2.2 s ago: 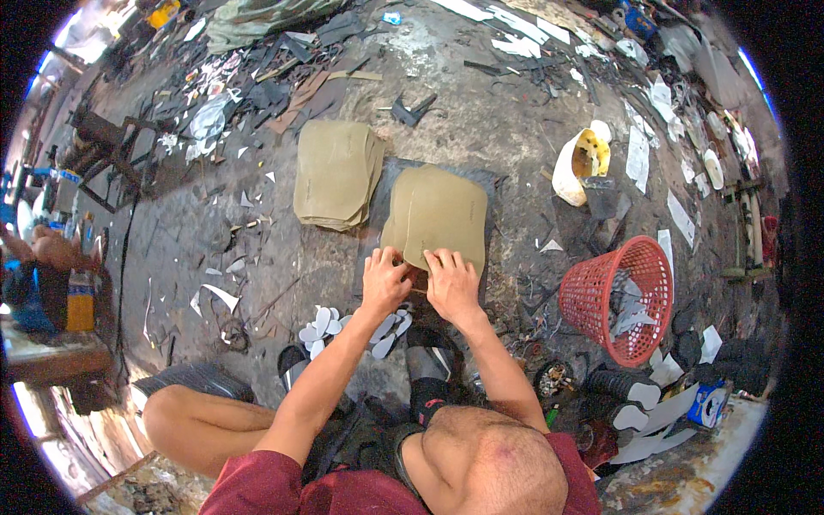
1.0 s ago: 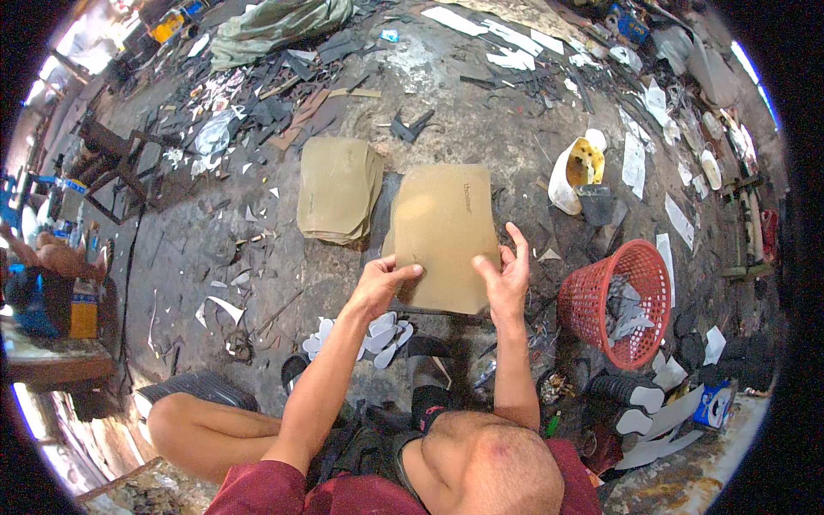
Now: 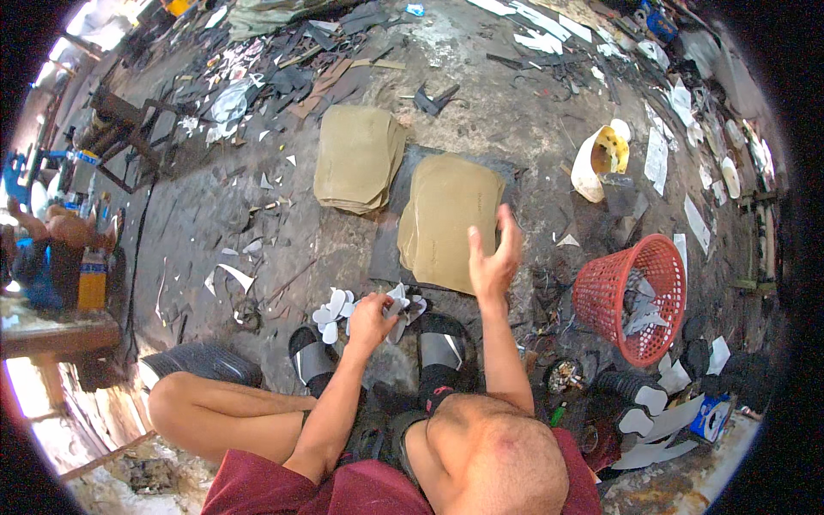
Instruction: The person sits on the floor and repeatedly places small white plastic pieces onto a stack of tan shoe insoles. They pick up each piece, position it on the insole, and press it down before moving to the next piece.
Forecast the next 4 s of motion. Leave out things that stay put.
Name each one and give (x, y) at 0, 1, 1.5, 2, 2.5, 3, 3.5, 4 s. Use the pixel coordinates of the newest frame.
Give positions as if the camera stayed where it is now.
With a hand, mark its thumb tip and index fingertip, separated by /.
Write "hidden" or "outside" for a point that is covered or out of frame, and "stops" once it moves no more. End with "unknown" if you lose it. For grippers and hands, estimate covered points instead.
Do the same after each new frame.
tan shoe material sheet: (460, 228) (459, 225) (457, 225) (475, 209) (467, 211) (470, 207) (468, 212) (466, 213)
small white oval plastic piece: (393, 306) (412, 298) (381, 298) (435, 242) (437, 242) (438, 242) (435, 252) hidden
left hand: (397, 319)/(388, 304) (402, 305)/(398, 300) (384, 299)/(381, 291) (431, 247)/(428, 237) (425, 266)/(425, 253) (430, 263)/(433, 248) (440, 273)/(435, 263) (440, 271)/(435, 252)
right hand: (473, 228)/(505, 208) (415, 290)/(412, 282) (496, 258)/(499, 247) (506, 233)/(504, 216) (453, 258)/(451, 241) (462, 249)/(460, 232) (451, 250)/(452, 242) (449, 271)/(452, 254)

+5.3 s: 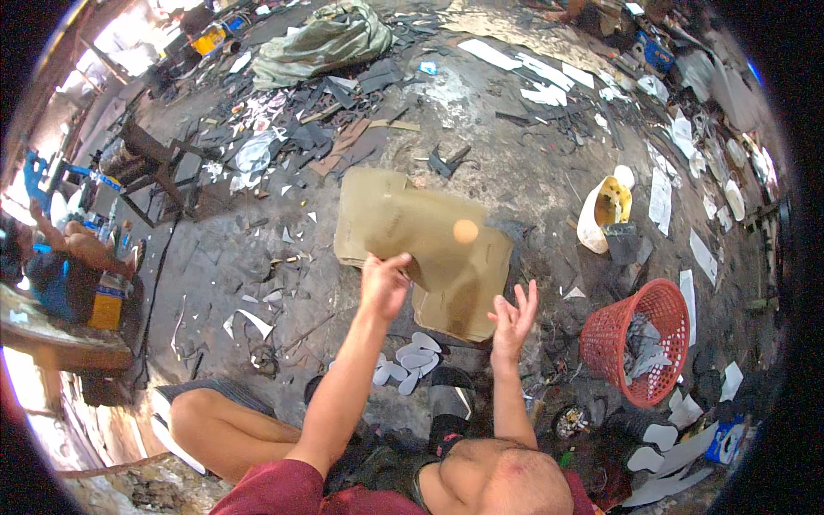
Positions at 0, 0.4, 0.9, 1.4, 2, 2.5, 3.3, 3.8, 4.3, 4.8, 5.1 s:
tan shoe material sheet: (422, 234) (365, 213) stops
tan shoe material sheet: (463, 299) (463, 299) (462, 266) (498, 231) (463, 281) (463, 281) (490, 269) (479, 270) (479, 269) (475, 271) (473, 280)
small white oval plastic piece: hidden hidden hidden hidden (410, 353) (408, 352) (452, 301) (452, 306) (452, 312) hidden hidden
left hand: (406, 257)/(397, 238) (358, 243)/(354, 236) (423, 314)/(410, 295) (459, 339)/(454, 318) (413, 355)/(403, 341) (397, 356)/(392, 348) (452, 317)/(454, 307) (443, 324)/(446, 314) (452, 327)/(450, 317) (454, 328)/(449, 315) (458, 340)/(452, 317)
right hand: (500, 299)/(533, 283) (454, 327)/(459, 309) (450, 321)/(457, 318) (545, 212)/(547, 215) (466, 317)/(468, 314) (418, 352)/(419, 343) (500, 299)/(498, 288) (470, 308)/(471, 299) (464, 310)/(467, 303) (468, 327)/(467, 313) (490, 308)/(515, 293)

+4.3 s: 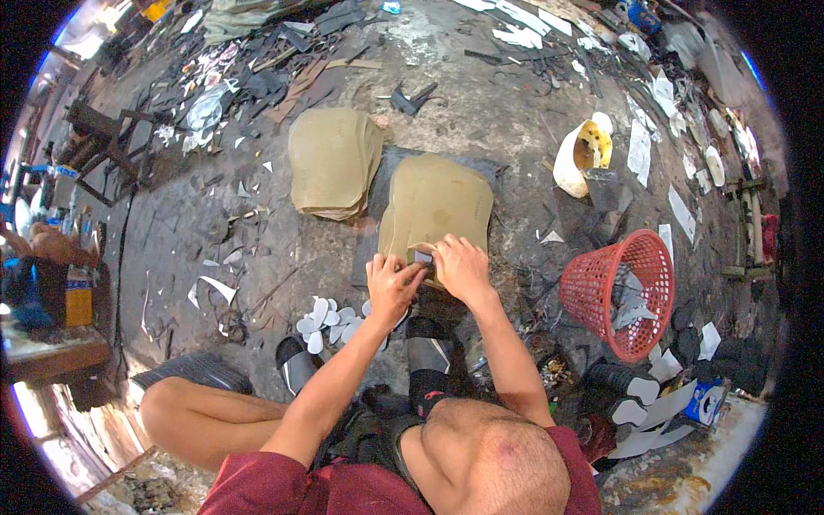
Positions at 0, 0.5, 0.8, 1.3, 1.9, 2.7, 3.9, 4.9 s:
tan shoe material sheet: (449, 211) (446, 213) (443, 222) (441, 251) (419, 263) (447, 234) stops
small white oval plastic piece: hidden hidden hidden hidden hidden (381, 295) (399, 291) (389, 270)
left hand: (423, 274)/(421, 264) (426, 275)/(420, 261) (430, 288)/(422, 263) (411, 252)/(427, 253) (359, 255)/(375, 267) (387, 296)/(379, 287) (389, 291)/(391, 281) (385, 265)/(385, 255)
right hand: (436, 256)/(439, 248) (440, 273)/(439, 259) (463, 253)/(489, 236) (452, 257)/(511, 206) (466, 261)/(474, 223) (480, 196)/(494, 194) (409, 292)/(413, 286) (439, 290)/(437, 280)

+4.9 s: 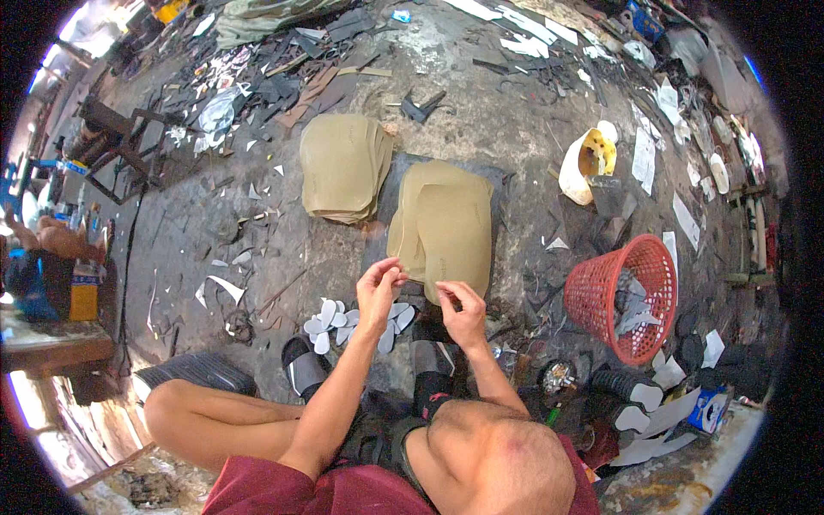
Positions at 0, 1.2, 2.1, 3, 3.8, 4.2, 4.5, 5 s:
tan shoe material sheet: (455, 238) (456, 237) (462, 224) (456, 224) (449, 241) (441, 221) (362, 151) (338, 162)
small white oval plastic piece: (397, 273) (399, 256) (433, 255) hidden hidden hidden hidden hidden
left hand: (392, 268)/(393, 259) (397, 264)/(393, 261) (422, 276)/(423, 266) (435, 282)/(428, 262) (418, 255)/(432, 254) (413, 237)/(422, 206) (326, 176)/(327, 153) (323, 226)/(309, 213)
right hand: (445, 293)/(444, 284) (457, 294)/(454, 272) (456, 267)/(455, 254) (444, 278)/(445, 260) (451, 266)/(495, 228) (465, 251)/(489, 229) (463, 258)/(477, 241) (429, 285)/(436, 271)

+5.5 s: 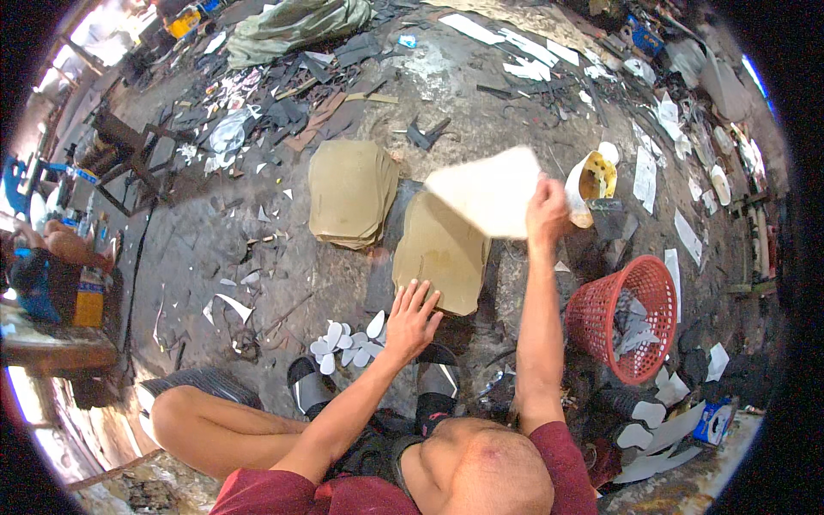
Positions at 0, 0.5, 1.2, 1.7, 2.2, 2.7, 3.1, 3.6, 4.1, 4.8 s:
tan shoe material sheet: (487, 193) (448, 249) (449, 252) (459, 246) (459, 245) (460, 248) (458, 254) (451, 266) (467, 295) (450, 259)
small white oval plastic piece: hidden (369, 333) (412, 279) hidden hidden hidden hidden hidden hidden hidden
left hand: (437, 313)/(437, 292) (375, 330)/(368, 322) (408, 291)/(406, 283) (421, 296)/(424, 286) (427, 296)/(430, 283) (433, 312)/(429, 297) (444, 315)/(434, 288) (430, 282)/(435, 279) (391, 292)/(393, 288) (390, 339)/(384, 331)
right hand: (536, 182)/(535, 189) (436, 303)/(444, 296) (461, 273)/(465, 261) (448, 298)/(447, 283) (448, 291)/(448, 277) (443, 301)/(446, 293) (477, 279)/(495, 263) (463, 287)/(517, 239) (474, 297)/(484, 280) (423, 312)/(424, 299)

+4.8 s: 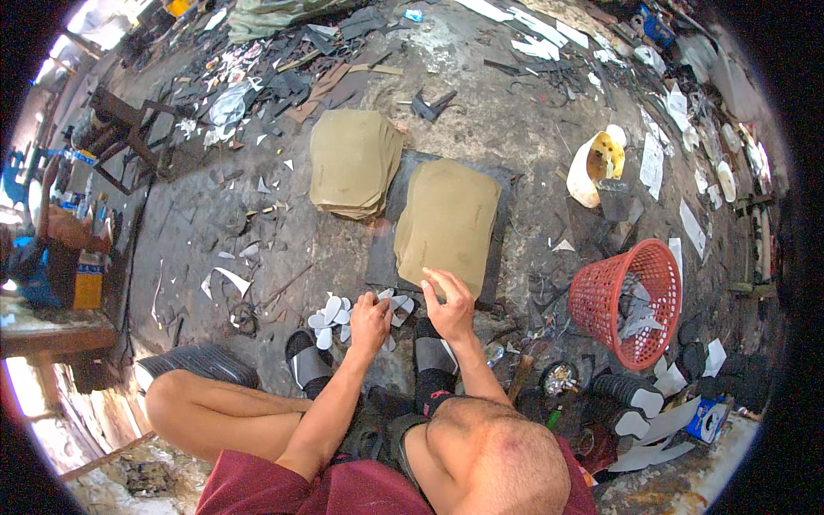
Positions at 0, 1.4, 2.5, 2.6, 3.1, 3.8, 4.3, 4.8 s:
tan shoe material sheet: (455, 229) (455, 229) (469, 212) (467, 212) (464, 216) (463, 216) (461, 224) (452, 253)
small white oval plastic piece: (385, 297) (364, 280) (435, 243) hidden hidden hidden hidden hidden
left hand: (390, 313)/(385, 304) (361, 270)/(357, 268) (427, 265)/(433, 248) (426, 267)/(433, 249) (425, 270)/(431, 253) (432, 277)/(427, 261) (433, 254)/(420, 228) (423, 250)/(436, 252)
right hand: (426, 284)/(427, 271) (394, 309)/(399, 296) (464, 250)/(463, 241) (454, 257)/(453, 248) (449, 258)/(450, 249) (445, 269)/(447, 257) (480, 259)/(501, 234) (459, 261)/(514, 231)

